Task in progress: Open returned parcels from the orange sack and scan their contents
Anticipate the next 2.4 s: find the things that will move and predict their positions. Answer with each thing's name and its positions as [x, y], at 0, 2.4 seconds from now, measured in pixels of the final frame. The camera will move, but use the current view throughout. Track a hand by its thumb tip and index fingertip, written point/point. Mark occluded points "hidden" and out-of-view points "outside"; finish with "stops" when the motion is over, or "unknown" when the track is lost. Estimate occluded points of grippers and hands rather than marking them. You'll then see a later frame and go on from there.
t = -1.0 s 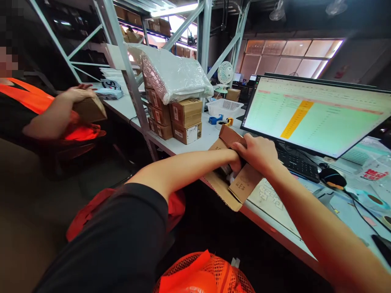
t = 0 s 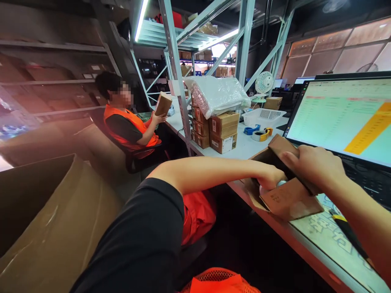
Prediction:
small brown cardboard box: [286, 183] [277, 178]

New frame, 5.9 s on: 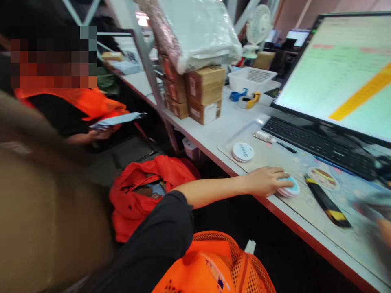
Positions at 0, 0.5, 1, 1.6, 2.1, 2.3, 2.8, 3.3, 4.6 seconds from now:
grey barcode scanner: hidden [365, 198] [327, 183] [344, 195] [344, 196] [345, 196] [345, 196] [344, 197] [330, 190]
small bottle with white cap: [265, 137] [265, 137] [265, 137] [268, 135] [289, 137] [297, 141] [306, 149] [299, 149] [302, 154]
left hand: [274, 187]/[295, 188] [281, 201]/[284, 178] [280, 199]/[282, 178] [267, 137]/[267, 133] [282, 146]/[289, 133] [294, 150]/[301, 124] [316, 154]/[310, 131] [308, 149]/[297, 139] [308, 144]/[306, 143]

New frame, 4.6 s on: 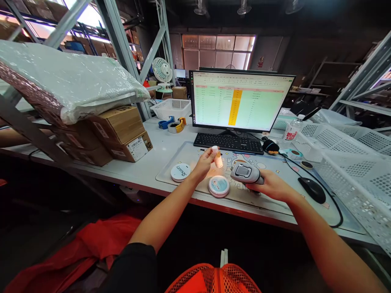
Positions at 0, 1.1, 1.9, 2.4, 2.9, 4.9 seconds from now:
grey barcode scanner: [247, 173] [254, 175] [258, 174] [257, 174] [264, 164] hidden
round white Sbeauty jar: [180, 172] [180, 172] [180, 172] [180, 172] [180, 172] [241, 153]
small bottle with white cap: [218, 158] [220, 156] [220, 153] [216, 152] [209, 154] [205, 157]
left hand: [217, 151]/[219, 149] [218, 148]/[219, 146] [219, 147]/[219, 144] [215, 146]/[215, 144] [212, 150]/[211, 148] [247, 156]/[245, 143]
right hand: [246, 185]/[242, 174] [251, 187]/[247, 177] [253, 186]/[251, 181] [253, 185]/[250, 181] [262, 173]/[265, 169] unknown

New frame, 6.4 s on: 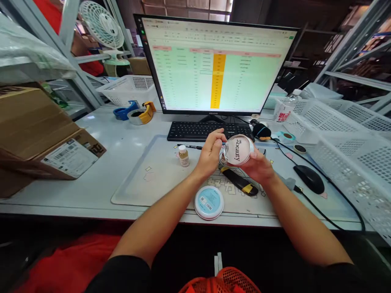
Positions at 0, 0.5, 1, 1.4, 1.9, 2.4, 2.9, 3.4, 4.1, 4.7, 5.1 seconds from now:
round white jar with blue base label: [209, 203] [209, 203] [209, 203] [209, 203] [209, 203] [208, 206] [239, 159] [237, 157] [232, 153] [243, 154] [246, 155]
round white Sbeauty jar: [238, 151] [240, 148] [237, 154] [225, 156] [237, 164] [158, 166] [138, 177] stops
left hand: [221, 138]/[226, 142] [231, 151]/[232, 153] [233, 157]/[236, 154] [216, 134]/[230, 136] [252, 171]/[253, 148] [165, 163]/[165, 153] [244, 197]/[246, 162] [240, 167]/[244, 146] [229, 146]/[233, 141] [239, 157]/[234, 154] [231, 155]/[237, 148]
right hand: [248, 152]/[237, 136] [245, 151]/[241, 136] [241, 155]/[238, 142] [223, 172]/[226, 143] unknown

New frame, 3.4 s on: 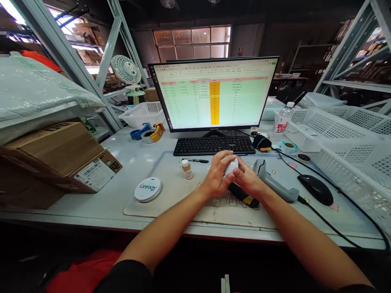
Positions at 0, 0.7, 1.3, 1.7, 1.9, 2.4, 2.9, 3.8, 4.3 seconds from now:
round white jar with blue base label: [232, 168] [228, 165] [238, 166] [241, 166] [242, 169] [237, 176] [236, 168] [240, 184] [225, 216]
left hand: [233, 178]/[236, 158] [223, 159]/[229, 154] [234, 169]/[230, 166] [227, 167]/[232, 160] [230, 170]/[237, 160] [229, 168]/[232, 167] [209, 150]/[222, 149] [248, 194]/[256, 176] [229, 263]/[239, 245]
right hand: [233, 168]/[225, 156] [223, 174]/[226, 154] [246, 164]/[229, 151] [248, 155]/[229, 158] [246, 155]/[231, 163] [239, 157]/[219, 166] [250, 155]/[226, 155] unknown

